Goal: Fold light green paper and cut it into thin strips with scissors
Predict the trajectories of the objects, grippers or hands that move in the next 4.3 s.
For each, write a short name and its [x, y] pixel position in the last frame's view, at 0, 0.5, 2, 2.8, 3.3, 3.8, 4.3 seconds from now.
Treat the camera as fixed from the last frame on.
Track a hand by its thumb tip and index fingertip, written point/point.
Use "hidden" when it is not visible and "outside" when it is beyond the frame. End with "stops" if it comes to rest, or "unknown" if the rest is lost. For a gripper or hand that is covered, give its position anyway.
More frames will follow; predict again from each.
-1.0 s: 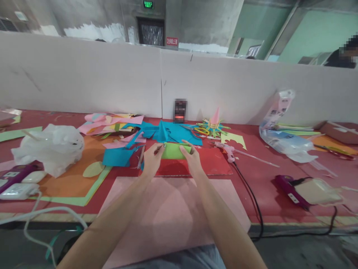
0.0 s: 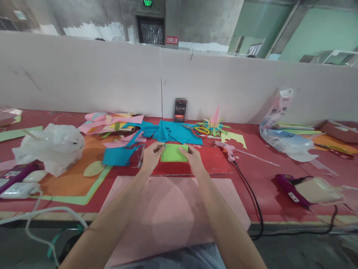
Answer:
left hand: [165, 146]/[166, 147] [167, 146]/[168, 145] [171, 151]/[172, 145] [171, 152]/[172, 146] [166, 147]/[168, 147] [167, 149]/[170, 148] [170, 149]/[171, 153]

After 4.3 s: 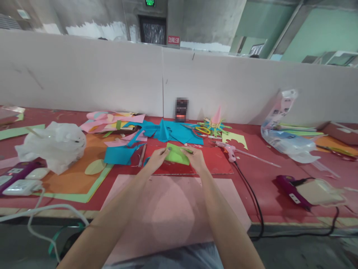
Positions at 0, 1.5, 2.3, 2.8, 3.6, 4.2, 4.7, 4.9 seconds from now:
left hand: [171, 148]/[172, 153] [176, 155]/[174, 157] [177, 157]/[178, 159] [172, 149]/[172, 155] [176, 154]/[176, 165] [174, 151]/[175, 166] [175, 153]/[175, 165] [176, 154]/[176, 164]

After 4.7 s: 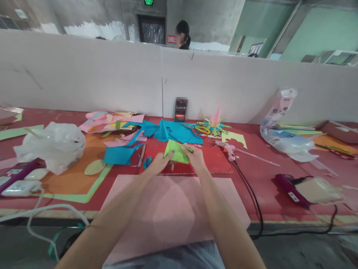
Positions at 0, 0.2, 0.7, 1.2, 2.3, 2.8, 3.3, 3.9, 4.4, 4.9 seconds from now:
left hand: [175, 152]/[175, 164] [176, 154]/[176, 164] [175, 153]/[179, 162] [176, 155]/[175, 159] [177, 159]/[175, 166] [176, 158]/[172, 167] [169, 149]/[168, 153] stops
right hand: [182, 148]/[180, 146] [182, 147]/[180, 145] [180, 148]/[179, 146] [180, 149]/[178, 147] [182, 148]/[179, 146] [182, 148]/[180, 146] [185, 146]/[184, 143] [177, 150]/[178, 153] [181, 149]/[181, 151] [183, 149]/[188, 155]

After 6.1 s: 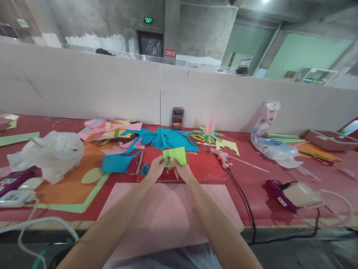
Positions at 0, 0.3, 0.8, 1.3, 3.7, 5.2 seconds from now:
light green paper: [175, 156] [172, 154] [178, 161] [178, 163] [183, 158] [178, 158]
scissors with yellow and red handles: [199, 138] [199, 138] [199, 138] [200, 136] [199, 162] [198, 161]
left hand: [171, 158]/[170, 162] [167, 155]/[167, 159] [171, 161]/[172, 167] [172, 162]/[172, 168] [178, 160]/[180, 168] [182, 165]/[181, 169]
right hand: [172, 159]/[176, 171] [191, 141]/[185, 151] [196, 141]/[195, 138] [195, 136]/[199, 134] [190, 160]/[196, 165] [184, 163]/[192, 166]

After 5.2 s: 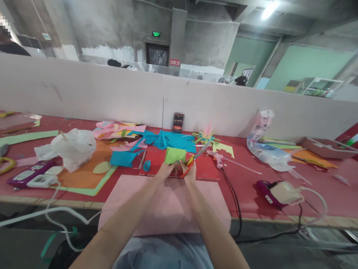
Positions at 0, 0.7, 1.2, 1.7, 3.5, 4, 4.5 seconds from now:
light green paper: [176, 155] [170, 128] [177, 128] [176, 131] [175, 135] stops
scissors with yellow and red handles: [193, 159] [184, 161] stops
left hand: [179, 162]/[178, 166] [176, 135]/[176, 137] [183, 135]/[181, 130] [181, 139]/[179, 133] [169, 131]/[169, 136] stops
right hand: [181, 160]/[188, 163] [179, 161]/[181, 165] [180, 161]/[179, 164] [180, 161]/[179, 167] [180, 161]/[179, 168] unknown

